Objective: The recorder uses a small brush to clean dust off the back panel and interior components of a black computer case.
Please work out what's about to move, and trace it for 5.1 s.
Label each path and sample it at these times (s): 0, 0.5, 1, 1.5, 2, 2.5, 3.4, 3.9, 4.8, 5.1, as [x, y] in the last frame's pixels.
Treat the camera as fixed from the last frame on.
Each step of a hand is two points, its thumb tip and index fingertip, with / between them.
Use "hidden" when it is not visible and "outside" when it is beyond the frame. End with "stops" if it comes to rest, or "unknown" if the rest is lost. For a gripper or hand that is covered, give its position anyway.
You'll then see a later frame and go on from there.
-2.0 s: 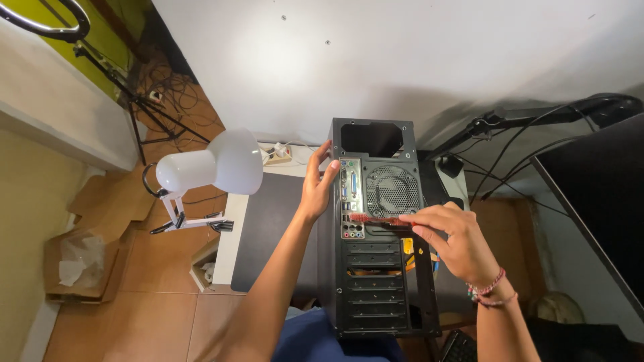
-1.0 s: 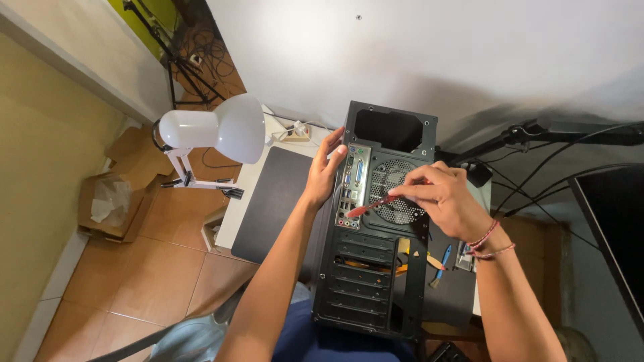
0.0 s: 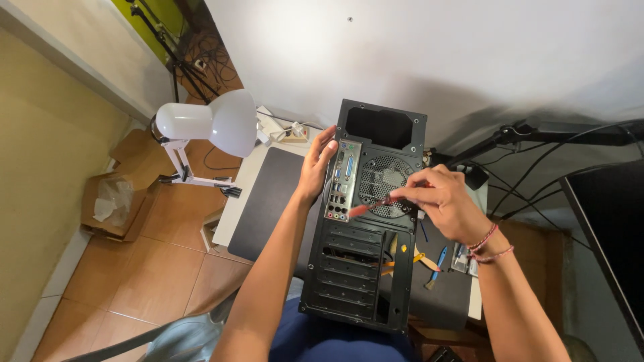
red toothbrush: [385, 201] [392, 197] [368, 219] [363, 224] [379, 178] [377, 148] [353, 147] [322, 156] [323, 154] [316, 168]
left hand: [333, 143]/[335, 127] [333, 142]/[335, 125] [333, 142]/[335, 125] [333, 142]/[333, 124] [332, 144]/[332, 124] [330, 148]/[331, 127] [318, 170]/[325, 165] [322, 146]/[326, 141] [323, 159]/[326, 140] [317, 174]/[321, 153]
right hand: [411, 204]/[392, 201] [414, 200]/[400, 193] [403, 230]/[379, 215] [394, 234]/[375, 218] [395, 194]/[391, 179] [395, 155]/[387, 144] [366, 162]/[364, 147] [333, 184]/[339, 162] [361, 139]/[367, 134] [361, 140]/[367, 134]

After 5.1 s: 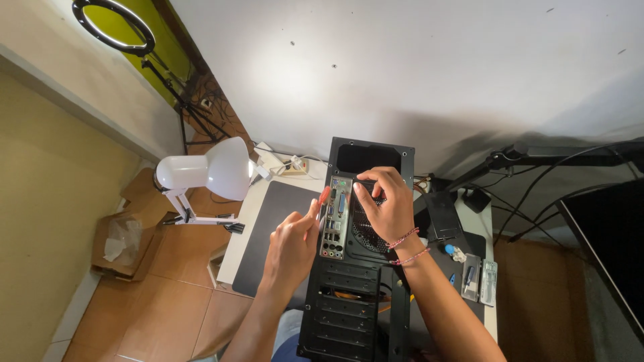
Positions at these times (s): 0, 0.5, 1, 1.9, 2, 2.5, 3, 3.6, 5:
red toothbrush: [314, 214] [309, 231] [309, 242] [300, 273] [305, 252] [340, 219] [363, 249] [352, 254] [448, 305]
left hand: [315, 221]/[318, 199] [309, 236]/[312, 214] [308, 251]/[313, 226] [301, 283]/[310, 251] [304, 261]/[308, 232] [337, 226]/[340, 216] [316, 230]/[318, 206] [314, 227]/[317, 203] [302, 257]/[308, 248]
right hand: [355, 186]/[361, 179] [356, 186]/[361, 182] [357, 189]/[362, 187] [359, 184]/[363, 183] [363, 182]/[366, 182] [344, 233]/[343, 197] [364, 253]/[361, 240] [357, 258]/[357, 245] [442, 308]/[439, 302]

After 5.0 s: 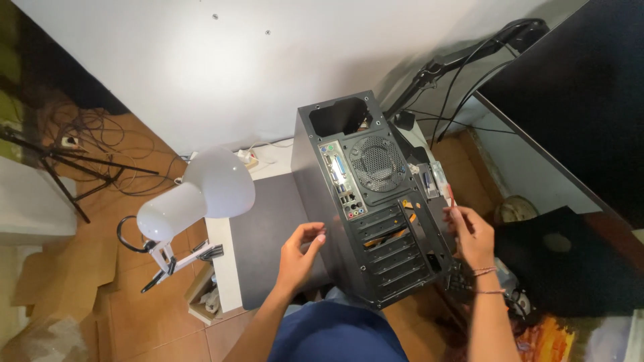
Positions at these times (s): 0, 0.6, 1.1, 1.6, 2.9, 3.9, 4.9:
red toothbrush: [454, 209] [428, 227] [433, 160] [410, 157] [421, 149] [386, 173] [389, 173]
left hand: [322, 238]/[321, 227] [345, 212]/[332, 190] [348, 206]/[314, 179] [353, 204]/[319, 176] [356, 207]/[325, 175] [343, 204]/[316, 175] [337, 206]/[312, 175]
right hand: [452, 213]/[445, 211] [420, 222]/[414, 222] [419, 159]/[421, 164] [396, 158]/[406, 164] [425, 156]/[414, 138] [396, 174]/[386, 168] [399, 179]/[385, 172]

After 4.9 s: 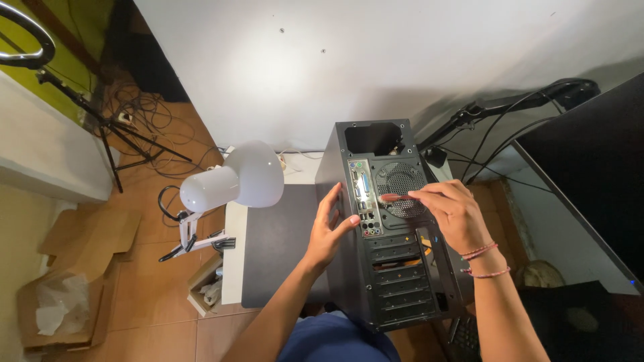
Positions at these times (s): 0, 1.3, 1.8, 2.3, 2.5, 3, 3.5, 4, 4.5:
red toothbrush: [415, 196] [374, 204] [392, 175] [389, 154] [390, 153] [407, 148] [401, 147] [403, 148] [405, 152]
right hand: [424, 204]/[411, 194] [372, 218]/[371, 202] [397, 178]/[393, 166] [395, 158]/[383, 149] [398, 156]/[385, 148] [413, 154]/[405, 144] [403, 153]/[399, 139] stops

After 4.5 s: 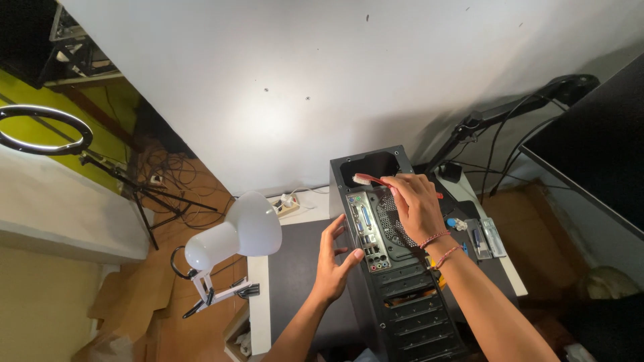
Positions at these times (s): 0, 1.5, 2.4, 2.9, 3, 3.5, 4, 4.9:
red toothbrush: [393, 186] [397, 191] [394, 192] [387, 195] [385, 202] [383, 196] [388, 199] [391, 206]
left hand: [361, 251]/[341, 215] [358, 255]/[339, 219] [359, 255]/[340, 221] [358, 253]/[338, 219] [358, 254]/[339, 220] [357, 255]/[340, 223] [355, 256]/[338, 224] [360, 264]/[339, 228]
right hand: [394, 190]/[385, 179] [403, 197]/[391, 187] [397, 197]/[388, 187] [395, 199]/[387, 192] [389, 204]/[380, 197] [389, 201]/[380, 192] [391, 203]/[381, 195] [393, 211]/[385, 204]

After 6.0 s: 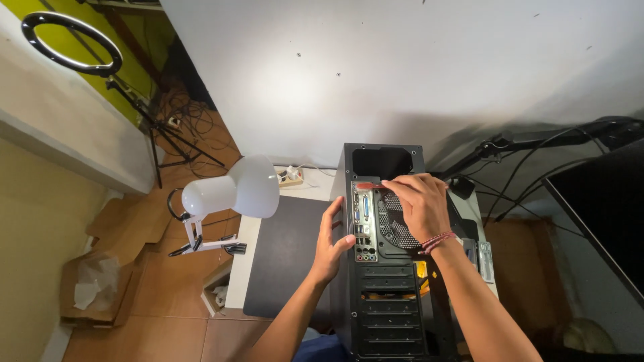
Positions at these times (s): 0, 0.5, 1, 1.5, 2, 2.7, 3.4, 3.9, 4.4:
red toothbrush: [389, 186] [396, 180] [384, 184] [390, 181] [386, 185] [396, 177] [403, 170] [373, 163] [413, 159]
right hand: [399, 190]/[388, 182] [401, 187]/[390, 176] [396, 190]/[379, 178] [405, 188]/[385, 177] [400, 189]/[382, 179] [405, 182]/[386, 173] [411, 173]/[398, 164] [387, 167]/[372, 157] [416, 165]/[408, 156]

